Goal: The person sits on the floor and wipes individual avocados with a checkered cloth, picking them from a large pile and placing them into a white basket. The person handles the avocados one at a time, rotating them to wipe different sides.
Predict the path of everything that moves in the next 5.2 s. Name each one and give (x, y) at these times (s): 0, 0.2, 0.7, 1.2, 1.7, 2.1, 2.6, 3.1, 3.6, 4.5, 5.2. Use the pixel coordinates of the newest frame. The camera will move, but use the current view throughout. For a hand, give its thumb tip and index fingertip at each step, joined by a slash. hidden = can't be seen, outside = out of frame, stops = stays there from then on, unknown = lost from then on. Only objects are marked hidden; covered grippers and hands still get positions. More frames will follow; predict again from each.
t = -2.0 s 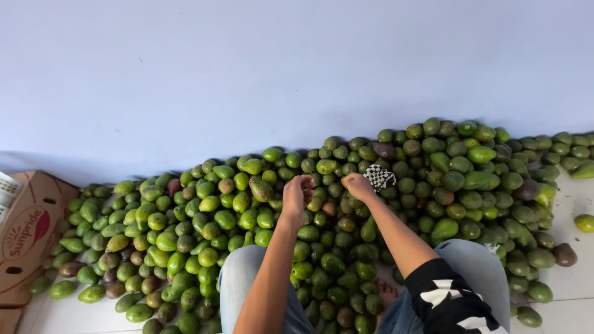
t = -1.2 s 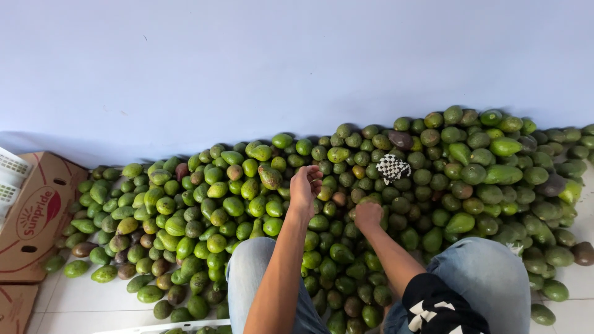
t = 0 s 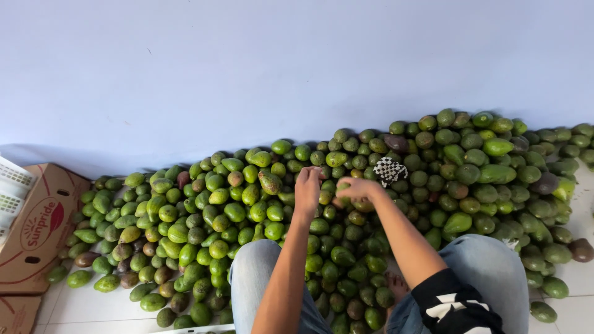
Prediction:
green pear-shaped avocado: (344, 193) (328, 183) (320, 180) (313, 177) (307, 179) (306, 180) (321, 187) (323, 184) (334, 166) (319, 171) (319, 175)
black-and-white checkered cloth: (390, 170) (390, 170) (390, 170) (383, 168) (367, 182) (336, 155) (339, 169) (343, 162) (344, 152) (334, 163) (336, 161)
left hand: (318, 169)/(321, 171) (315, 168)/(319, 171) (305, 167)/(313, 172) (302, 168)/(315, 172) (298, 168)/(309, 172) (297, 166)/(312, 163) (304, 167)/(323, 157) (309, 162)/(313, 159) (308, 146)/(321, 144) (296, 160)/(311, 160) (292, 160)/(310, 161)
right hand: (336, 196)/(340, 187) (324, 167)/(324, 177) (333, 154)/(330, 157) (380, 176)/(382, 174) (367, 184)/(377, 181) (335, 153)/(346, 142) (330, 160)/(335, 160) (333, 152)/(328, 148) (342, 140)/(332, 134) (328, 155)/(325, 149) (332, 154)/(328, 148)

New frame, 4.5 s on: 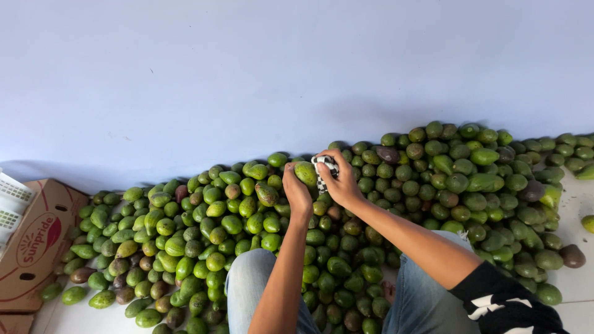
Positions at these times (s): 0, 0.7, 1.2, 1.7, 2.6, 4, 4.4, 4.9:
black-and-white checkered cloth: (324, 170) (326, 167) (329, 162) (327, 169) (326, 171) (324, 165) (323, 172) (318, 185)
left hand: (289, 169)/(304, 169) (285, 168)/(303, 169) (290, 162)/(305, 167) (288, 160)/(303, 165) (287, 168)/(293, 159) (284, 166)/(284, 164) (278, 165)/(279, 161) (277, 170)/(296, 165)
right hand: (319, 163)/(316, 158) (322, 162)/(319, 156) (323, 158)/(322, 151) (321, 162)/(321, 156) (319, 165)/(319, 159) (321, 156)/(317, 155) (317, 164)/(313, 162) (315, 172)/(312, 178)

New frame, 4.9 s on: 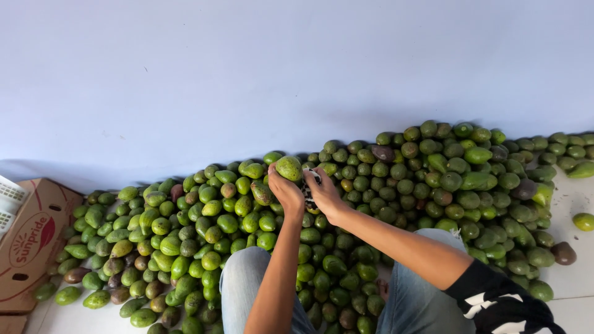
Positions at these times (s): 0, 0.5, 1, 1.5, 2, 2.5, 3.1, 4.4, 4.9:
green pear-shaped avocado: (290, 169) (316, 177) (307, 171) (298, 166) (305, 167) (300, 171) (303, 174) (292, 167) (293, 171)
black-and-white checkered cloth: (311, 183) (326, 163) (309, 175) (320, 167) (328, 158) (323, 162) (318, 161) (306, 174) (297, 186)
left hand: (270, 168)/(289, 163) (296, 172)/(312, 179) (297, 174)/(305, 179) (282, 162)/(289, 157) (291, 157)/(297, 150) (283, 161)/(291, 155) (284, 168)/(300, 168) (278, 169)/(279, 166) (291, 173)/(286, 174)
right hand: (308, 170)/(305, 176) (314, 156)/(315, 165) (301, 184)/(304, 173) (310, 172)/(311, 163) (320, 146)/(319, 147) (320, 146)/(316, 149) (312, 150)/(307, 151) (295, 175)/(295, 167) (289, 190)/(288, 179)

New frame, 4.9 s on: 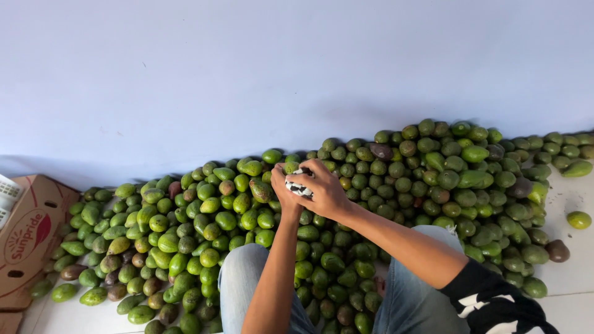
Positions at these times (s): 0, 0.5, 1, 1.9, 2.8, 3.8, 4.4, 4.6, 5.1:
green pear-shaped avocado: (295, 169) (296, 174) (295, 173) (294, 173) (294, 169) (307, 177) (298, 171) (299, 168) (306, 171)
black-and-white checkered cloth: (299, 184) (310, 171) (314, 165) (312, 167) (301, 180) (316, 163) (311, 179) (316, 179) (322, 164)
left hand: (293, 171)/(287, 172) (280, 170)/(294, 176) (277, 168)/(279, 162) (274, 173)/(289, 176) (285, 172)/(291, 174) (290, 167)/(303, 171) (275, 166)/(304, 170) (280, 157)/(286, 159) (289, 156)/(308, 156)
right hand: (292, 187)/(291, 177) (299, 169)/(300, 161) (307, 163)/(304, 158) (304, 163)/(303, 159) (294, 185)/(293, 172) (306, 153)/(306, 160) (300, 185)/(307, 178) (306, 185)/(311, 177) (315, 150)/(312, 151)

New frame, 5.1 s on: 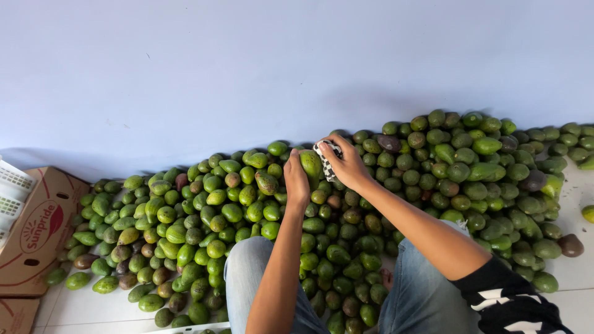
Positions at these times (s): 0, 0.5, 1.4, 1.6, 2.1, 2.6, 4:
green pear-shaped avocado: (310, 164) (301, 166) (302, 162) (300, 160) (297, 159) (304, 164) (300, 162)
black-and-white checkered cloth: (327, 157) (322, 164) (320, 160) (308, 170) (307, 172) (322, 155) (326, 163)
left hand: (293, 148)/(312, 148) (293, 153)/(310, 152) (282, 161)/(301, 159) (284, 159)/(299, 159) (283, 159)/(297, 157) (286, 160)/(304, 155) (276, 157)/(294, 160)
right hand: (320, 143)/(316, 143) (317, 154)/(314, 153) (311, 154)/(312, 151) (302, 165)/(304, 157) (300, 170)/(302, 160) (317, 147)/(314, 147) (318, 165)/(315, 160)

